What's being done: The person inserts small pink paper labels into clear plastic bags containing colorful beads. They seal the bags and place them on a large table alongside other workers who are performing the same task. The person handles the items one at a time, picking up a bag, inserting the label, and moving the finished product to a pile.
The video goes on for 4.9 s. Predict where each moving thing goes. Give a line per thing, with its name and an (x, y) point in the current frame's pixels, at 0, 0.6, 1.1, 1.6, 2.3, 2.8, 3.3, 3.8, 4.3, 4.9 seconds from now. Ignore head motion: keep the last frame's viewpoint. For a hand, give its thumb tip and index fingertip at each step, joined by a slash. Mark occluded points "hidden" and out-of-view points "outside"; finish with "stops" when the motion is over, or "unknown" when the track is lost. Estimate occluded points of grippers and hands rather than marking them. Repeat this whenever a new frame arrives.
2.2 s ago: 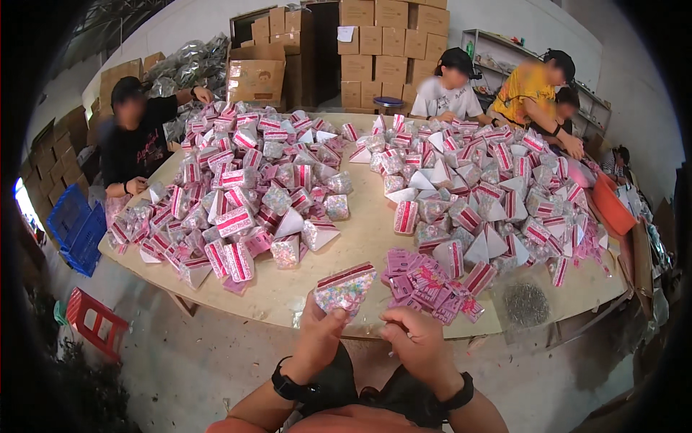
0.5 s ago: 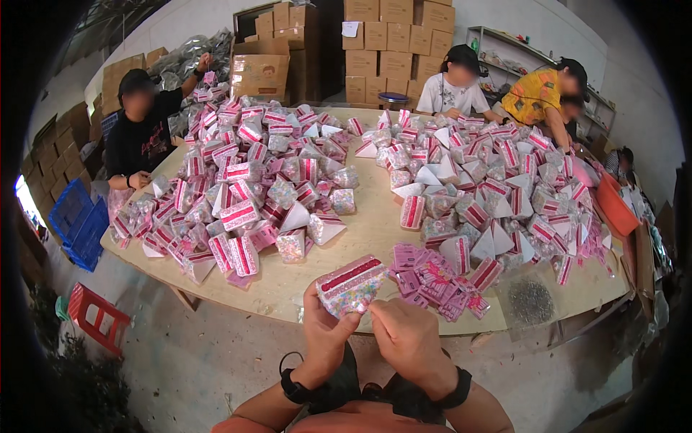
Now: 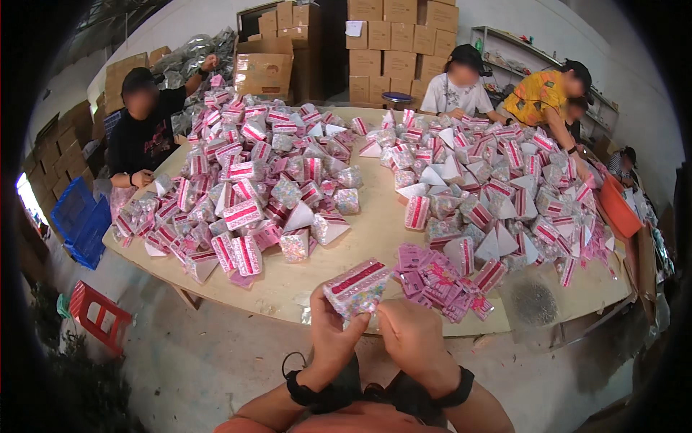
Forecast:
left hand: (369, 315)/(338, 281) (371, 309)/(348, 278) (260, 178)/(259, 164) (351, 307)/(348, 283) (361, 316)/(364, 296) (362, 316)/(365, 299) (362, 317)/(366, 300) (405, 274)/(400, 261) (426, 238)/(420, 241) (426, 261)/(427, 265)
right hand: (383, 315)/(384, 309) (380, 303)/(385, 297) (433, 320)/(428, 314) (525, 309)/(525, 305) (535, 299)/(535, 300) (538, 293)/(539, 296) (545, 290)/(545, 293) (502, 310)/(502, 304) (475, 331)/(474, 332) (464, 298)/(466, 298)

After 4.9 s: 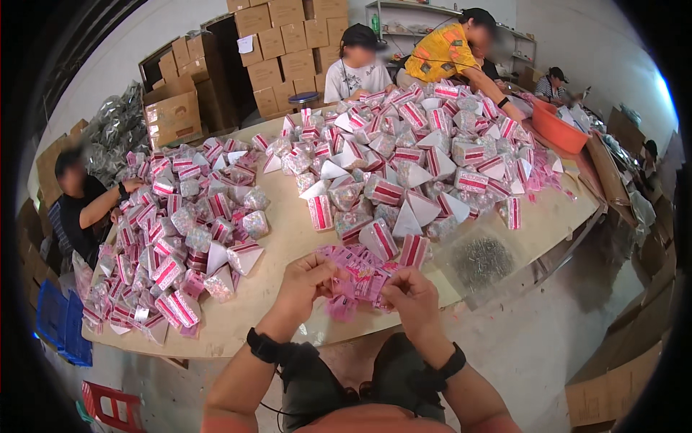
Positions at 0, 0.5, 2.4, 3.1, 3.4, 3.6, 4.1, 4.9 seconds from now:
cake-slice bag with colorful beads: (414, 251) (414, 251) (414, 251) (415, 252) (413, 248) (411, 245) (338, 276) (304, 295)
pink paper label: (336, 279) (351, 300) (371, 368) (428, 365) (446, 362) (446, 360) hidden hidden
left hand: (331, 264)/(334, 267) (346, 289)/(355, 290) (333, 316)/(332, 327) (414, 261)/(399, 248) (430, 244)/(411, 236) (401, 229)/(392, 230) (333, 302)/(329, 279) (321, 319)/(285, 290)
right hand: (384, 289)/(387, 287) (360, 291)/(363, 289) (337, 326)/(336, 313) (415, 321)/(415, 314) (435, 323)/(433, 318) (436, 321)/(433, 317) (381, 317)/(374, 307) (336, 321)/(333, 310)

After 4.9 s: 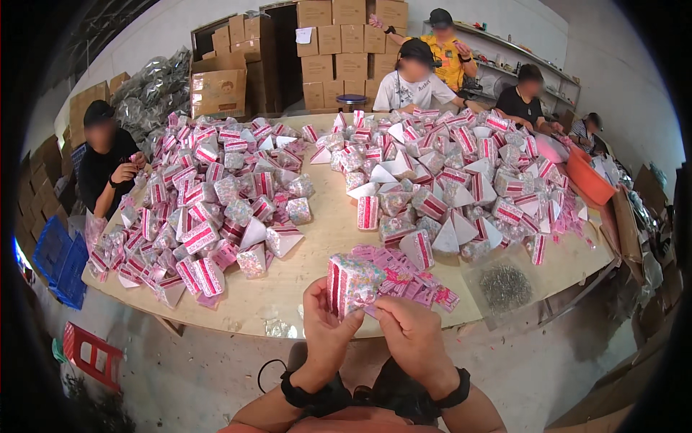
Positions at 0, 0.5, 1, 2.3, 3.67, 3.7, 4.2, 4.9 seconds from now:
cake-slice bag with colorful beads: (354, 285) (354, 286) (353, 289) (349, 293) (236, 287) stops
pink paper label: hidden hidden hidden (388, 348) (264, 298) stops
left hand: (363, 311)/(331, 278) (365, 314)/(328, 278) (366, 314)/(326, 279) (359, 316)/(332, 284) (318, 301)/(316, 278) (334, 301)/(331, 277) (390, 289)/(384, 260) (397, 288)/(391, 260)
right hand: (381, 314)/(380, 303) (388, 309)/(384, 302) (388, 305)/(383, 300) (371, 305)/(376, 294) (497, 298)/(498, 297) (496, 298)/(497, 297) (493, 298)/(495, 297) (496, 294)/(496, 290)

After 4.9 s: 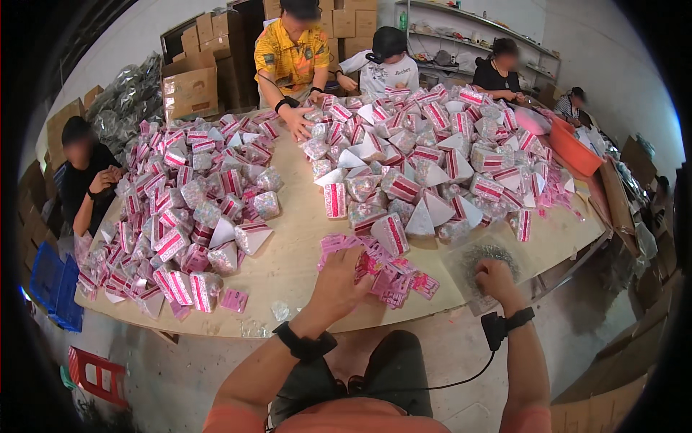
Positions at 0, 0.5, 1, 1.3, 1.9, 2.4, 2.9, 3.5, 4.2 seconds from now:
pink paper label: hidden hidden (370, 275) (368, 276) (349, 271) (346, 281) (346, 286) (352, 289) (358, 285)
left hand: (369, 278)/(361, 249) (372, 282)/(364, 255) (375, 286)/(367, 260) (373, 286)/(365, 261) (356, 274)/(355, 258) (349, 276)/(351, 265) (348, 281)/(350, 270) (348, 285)/(351, 274) (350, 287)/(355, 276)
right hand: (480, 276)/(480, 271) (494, 266)/(495, 257) (495, 265)/(496, 262) (494, 267)/(497, 268) (500, 254)/(504, 256) (488, 259)/(494, 254) (493, 257)/(491, 249) (494, 259)/(494, 258) (472, 268)/(474, 268)

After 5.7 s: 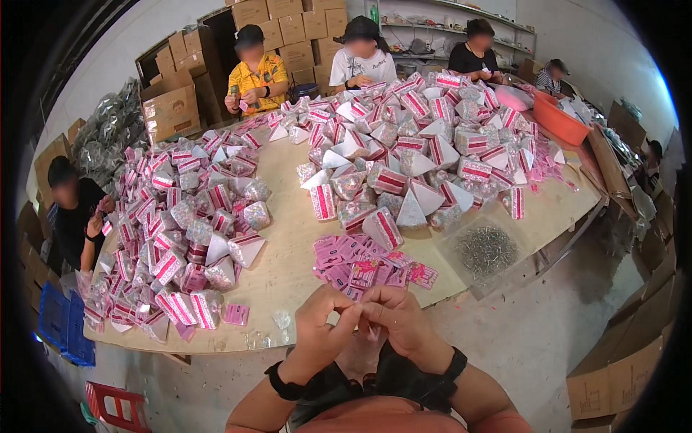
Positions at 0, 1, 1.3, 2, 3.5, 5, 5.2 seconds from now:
cake-slice bag with colorful beads: (382, 228) (382, 228) (382, 228) (382, 228) (382, 228) (384, 230) (367, 220)
pink paper label: (370, 330) (412, 395) (402, 394) hidden hidden (451, 349) (453, 348)
left hand: (359, 311)/(354, 301) (374, 360)/(368, 359) (364, 356)/(360, 360) (370, 339)/(371, 350) (369, 357)/(369, 363) (390, 225)/(386, 214) (372, 214)/(364, 206)
right hand: (366, 306)/(363, 311) (374, 369)/(371, 355) (364, 372)/(365, 359) (380, 347)/(379, 343) (379, 363)/(380, 357) (443, 324)/(438, 318) (446, 323)/(440, 318)

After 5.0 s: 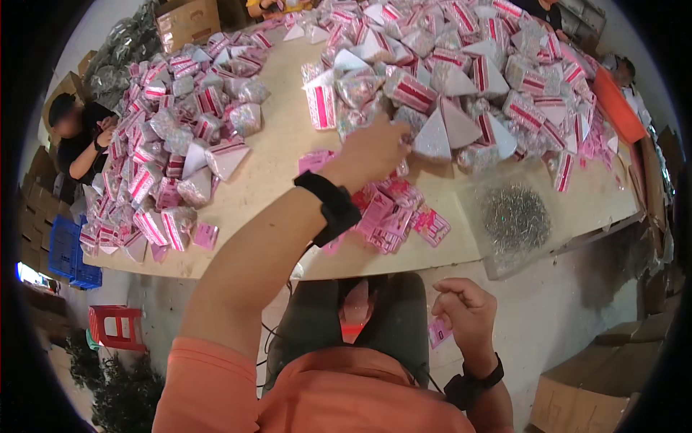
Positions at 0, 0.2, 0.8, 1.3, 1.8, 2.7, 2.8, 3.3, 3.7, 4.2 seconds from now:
cake-slice bag with colorful beads: (395, 155) (373, 138) (283, 221) (259, 252) (248, 248) (242, 253) (242, 254) (248, 253) stops
pink paper label: (439, 331) (442, 332) (398, 337) hidden hidden hidden hidden hidden hidden (300, 321)
left hand: (404, 151)/(402, 135) (380, 131)/(373, 120) (266, 243)/(279, 197) (277, 287)/(251, 225) (246, 273)/(248, 226) (265, 281)/(225, 234) (268, 281)/(223, 236) (269, 279)/(223, 234) (278, 278)/(224, 236) (276, 280)/(228, 234)
right hand: (440, 297)/(436, 287) (443, 297)/(438, 288) (401, 296)/(397, 282) (295, 297)/(292, 272) (266, 289)/(260, 269) (270, 288)/(267, 271) (272, 284)/(271, 271) (280, 273)/(278, 271) (285, 273)/(286, 269) (278, 270)/(284, 262)

